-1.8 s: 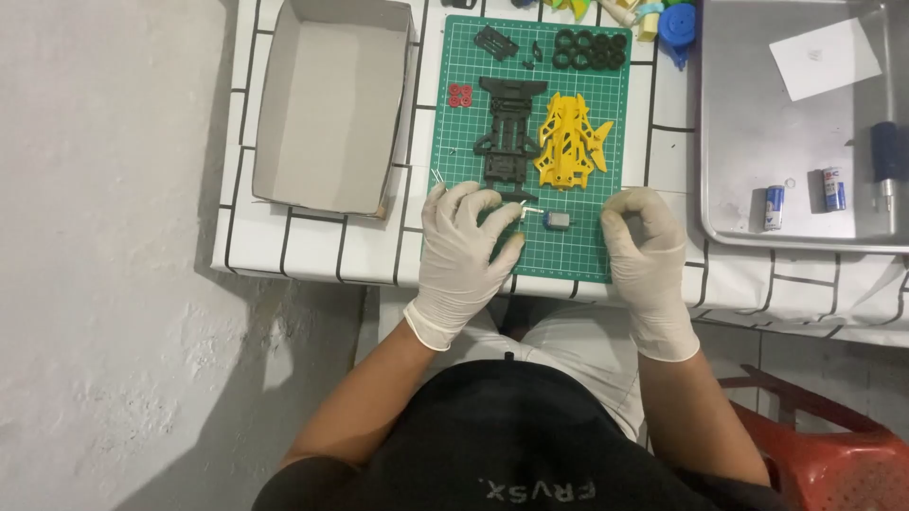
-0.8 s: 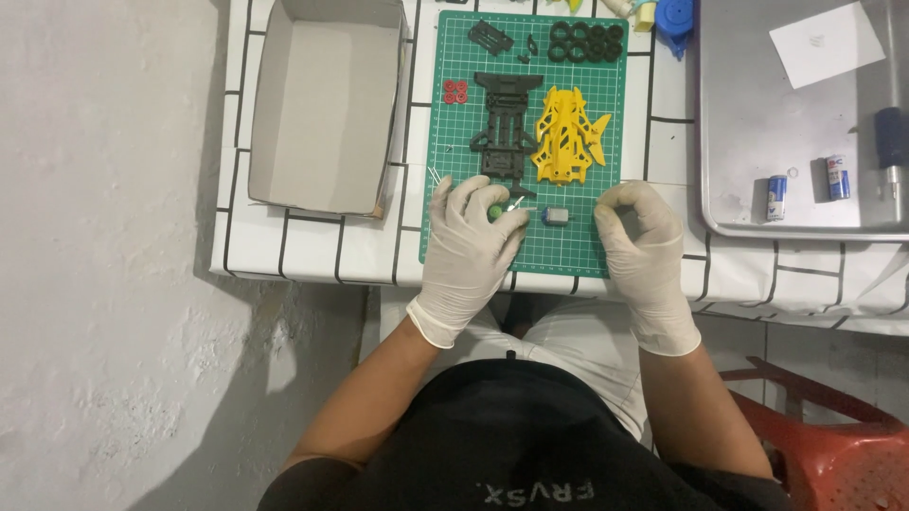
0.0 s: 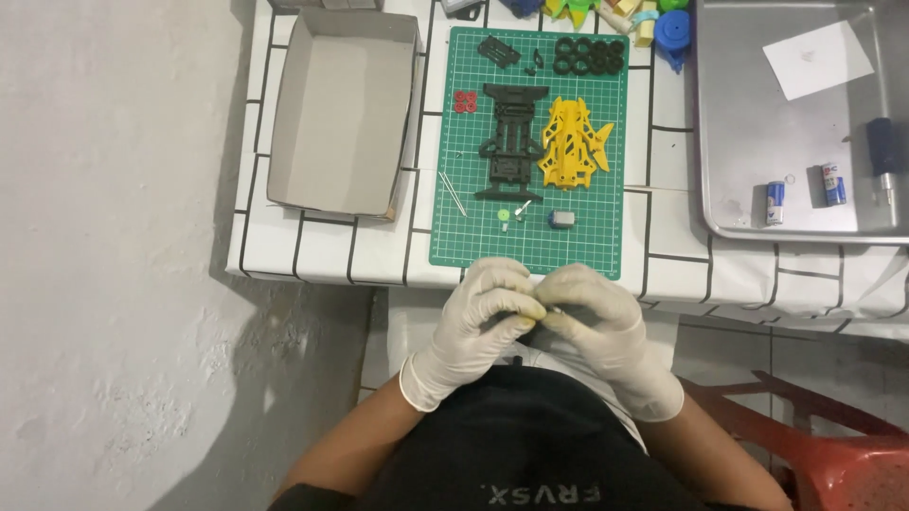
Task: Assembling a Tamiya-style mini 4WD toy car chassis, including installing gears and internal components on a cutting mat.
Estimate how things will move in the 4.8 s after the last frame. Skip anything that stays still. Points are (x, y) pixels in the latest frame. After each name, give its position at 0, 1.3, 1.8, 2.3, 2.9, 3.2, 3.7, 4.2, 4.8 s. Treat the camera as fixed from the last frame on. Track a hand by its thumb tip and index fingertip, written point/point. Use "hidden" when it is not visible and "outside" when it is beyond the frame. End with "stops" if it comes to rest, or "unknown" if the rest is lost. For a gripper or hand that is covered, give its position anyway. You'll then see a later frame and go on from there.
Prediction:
L-shaped metal terminal strip: (540, 315) (532, 318) (530, 316) (541, 311) (538, 307) (537, 309) (533, 306) (534, 170) (515, 160)
left hand: (539, 323)/(542, 316) (533, 318)/(528, 299) (531, 317)/(532, 302) (541, 314)/(537, 295) (537, 312)/(533, 300) (536, 312)/(534, 300) (530, 307)/(525, 292) (504, 201)/(496, 174) (486, 190)/(495, 176)
right hand: (534, 321)/(538, 302) (531, 322)/(539, 317) (523, 325)/(536, 322) (533, 316)/(546, 315) (533, 306)/(544, 312) (534, 306)/(544, 314) (527, 305)/(542, 309) (544, 175)/(544, 175) (517, 156)/(523, 167)

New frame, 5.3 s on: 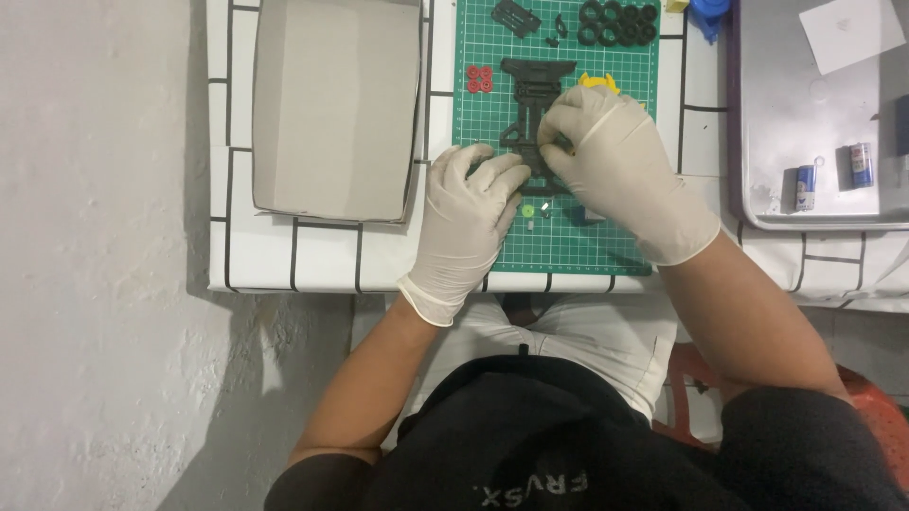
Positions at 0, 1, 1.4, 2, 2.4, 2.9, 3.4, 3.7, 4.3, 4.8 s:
right hand: (552, 143)/(551, 152) (566, 134)/(562, 139) (567, 152)/(565, 161) (553, 152)/(567, 140) (566, 143)/(563, 142) (565, 157)/(560, 141) (571, 160)/(564, 134) (559, 167)/(554, 153) (557, 159)/(557, 151) (556, 155)/(557, 152)

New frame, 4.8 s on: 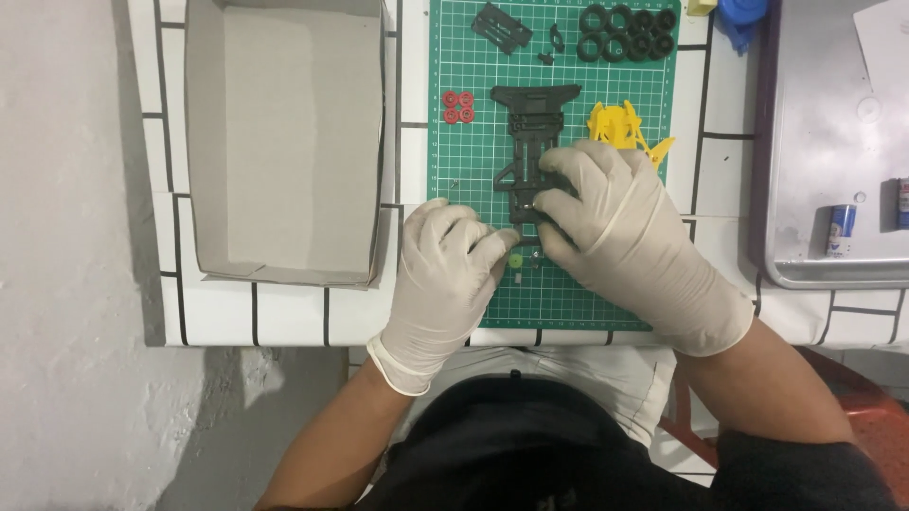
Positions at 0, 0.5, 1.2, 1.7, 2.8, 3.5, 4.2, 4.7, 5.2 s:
black plastic car chassis: (533, 162) (524, 174) (603, 101) (616, 90) (627, 104) (563, 91) (573, 119) (580, 126) (577, 133)
L-shaped metal terminal strip: (527, 206) (525, 214) (584, 157) (599, 157) hidden (571, 133) (555, 170) (560, 179) (572, 182)
left hand: (489, 238)/(510, 233) (504, 246)/(515, 240) (565, 123)/(565, 61) (567, 144)/(566, 80) (591, 149)/(579, 86) (551, 127)/(495, 35) (517, 133)/(518, 57) (519, 136)/(525, 63) (513, 142)/(517, 81)
right hand: (549, 207)/(550, 205) (540, 217)/(548, 214) (644, 174)/(698, 100) (589, 138)/(596, 74) (597, 121)/(587, 97) (602, 154)/(622, 97) (586, 165)/(569, 137) (591, 172)/(571, 149) (549, 176)/(615, 94)

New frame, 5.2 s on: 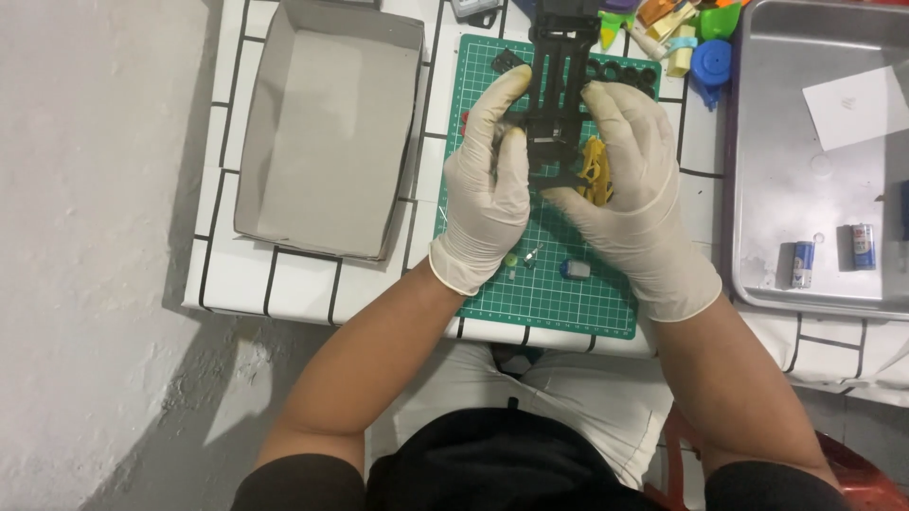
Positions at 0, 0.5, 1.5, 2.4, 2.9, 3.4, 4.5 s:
black plastic car chassis: (557, 97) (560, 98) (528, 167) stops
L-shaped metal terminal strip: (552, 141) (551, 144) (522, 197) stops
tiny metal contact clip: (530, 261) (530, 261) (530, 261) (528, 268) (555, 247) (572, 154) (568, 181)
left hand: (512, 131)/(518, 79) (509, 131)/(520, 82) (442, 210)/(456, 126) (464, 173)/(477, 123) (507, 174)/(523, 135) (570, 172)/(577, 135) (584, 186)/(581, 156)
right hand: (540, 168)/(593, 93) (535, 189)/(591, 100) (515, 242)/(538, 138) (520, 273)/(542, 263) (558, 248)/(563, 249) (578, 146)/(564, 156) (566, 168)/(573, 177)

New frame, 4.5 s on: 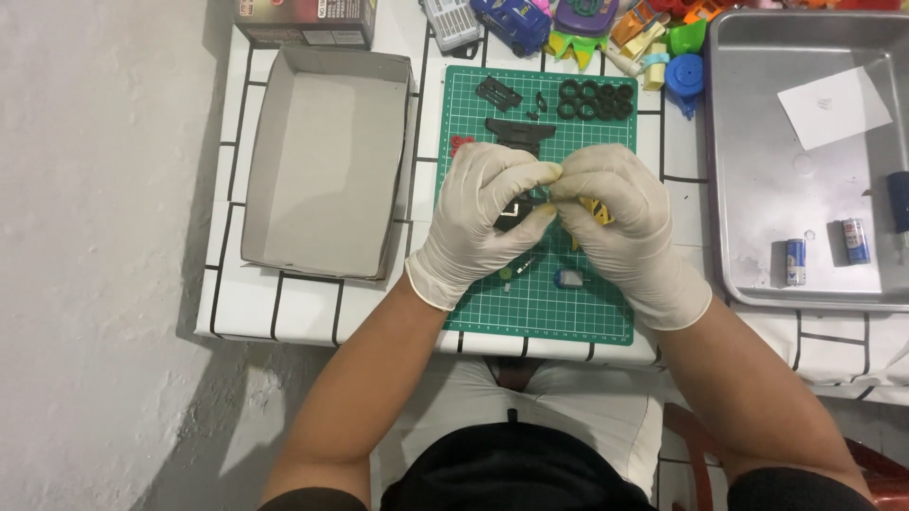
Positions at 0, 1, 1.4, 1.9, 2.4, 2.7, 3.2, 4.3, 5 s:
black plastic car chassis: (518, 187) (518, 187) (518, 187) (518, 187) (518, 187) (518, 187) (516, 188) (543, 137) (548, 147)
L-shaped metal terminal strip: (511, 213) (511, 213) (511, 213) (511, 213) (511, 213) (512, 215) (514, 217) (536, 181) hidden
tiny metal contact clip: (551, 197) (559, 204) (560, 200) (559, 202) (560, 203) (570, 198) (589, 175) (547, 186) (536, 187)
left hand: (564, 201)/(559, 173) (563, 214)/(560, 189) (561, 209)/(563, 183) (560, 209)/(561, 185) (562, 208)/(559, 186) (558, 202)/(555, 169) (512, 206)/(482, 168) (546, 203)/(524, 108) (557, 200)/(528, 115)
right hand: (548, 185)/(554, 193) (558, 204)/(560, 207) (564, 200)/(561, 208) (561, 204)/(564, 208) (562, 202)/(566, 206) (572, 194)/(577, 199) (600, 178)/(594, 170) (560, 179)/(557, 183) (551, 173)/(544, 179)

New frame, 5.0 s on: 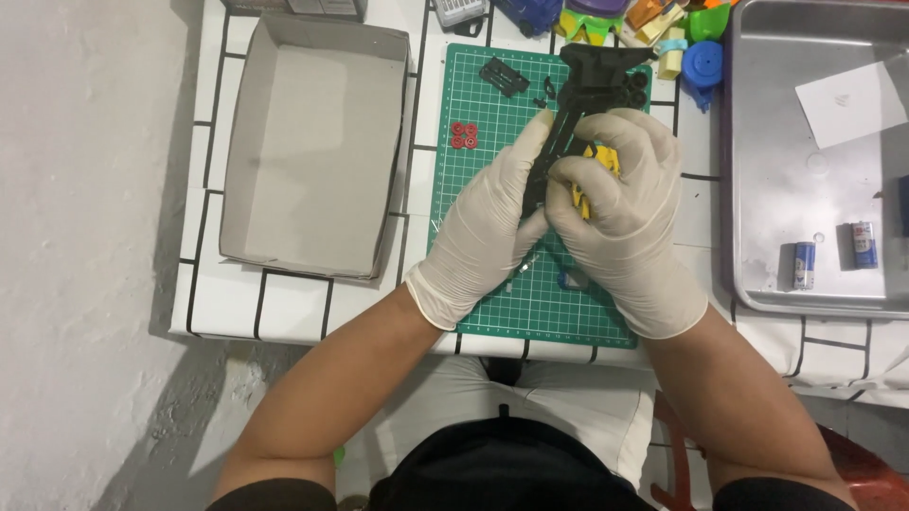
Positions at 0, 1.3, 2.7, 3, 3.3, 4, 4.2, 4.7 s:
black plastic car chassis: (562, 139) (557, 143) (562, 151) (563, 150) (565, 154) (560, 158) (562, 157) (547, 134)
left hand: (571, 198)/(546, 104) (557, 210)/(540, 122) (562, 220)/(548, 113) (560, 222)/(548, 117) (557, 230)/(552, 125) (563, 231)/(552, 125) (560, 231)/(552, 124) (554, 206)/(515, 103)
right hand: (562, 166)/(556, 173) (557, 164)/(563, 153) (553, 183)/(560, 163) (557, 184)/(560, 164) (559, 192)/(563, 170) (556, 194)/(562, 178) (555, 193)/(563, 175) (569, 184)/(557, 167)

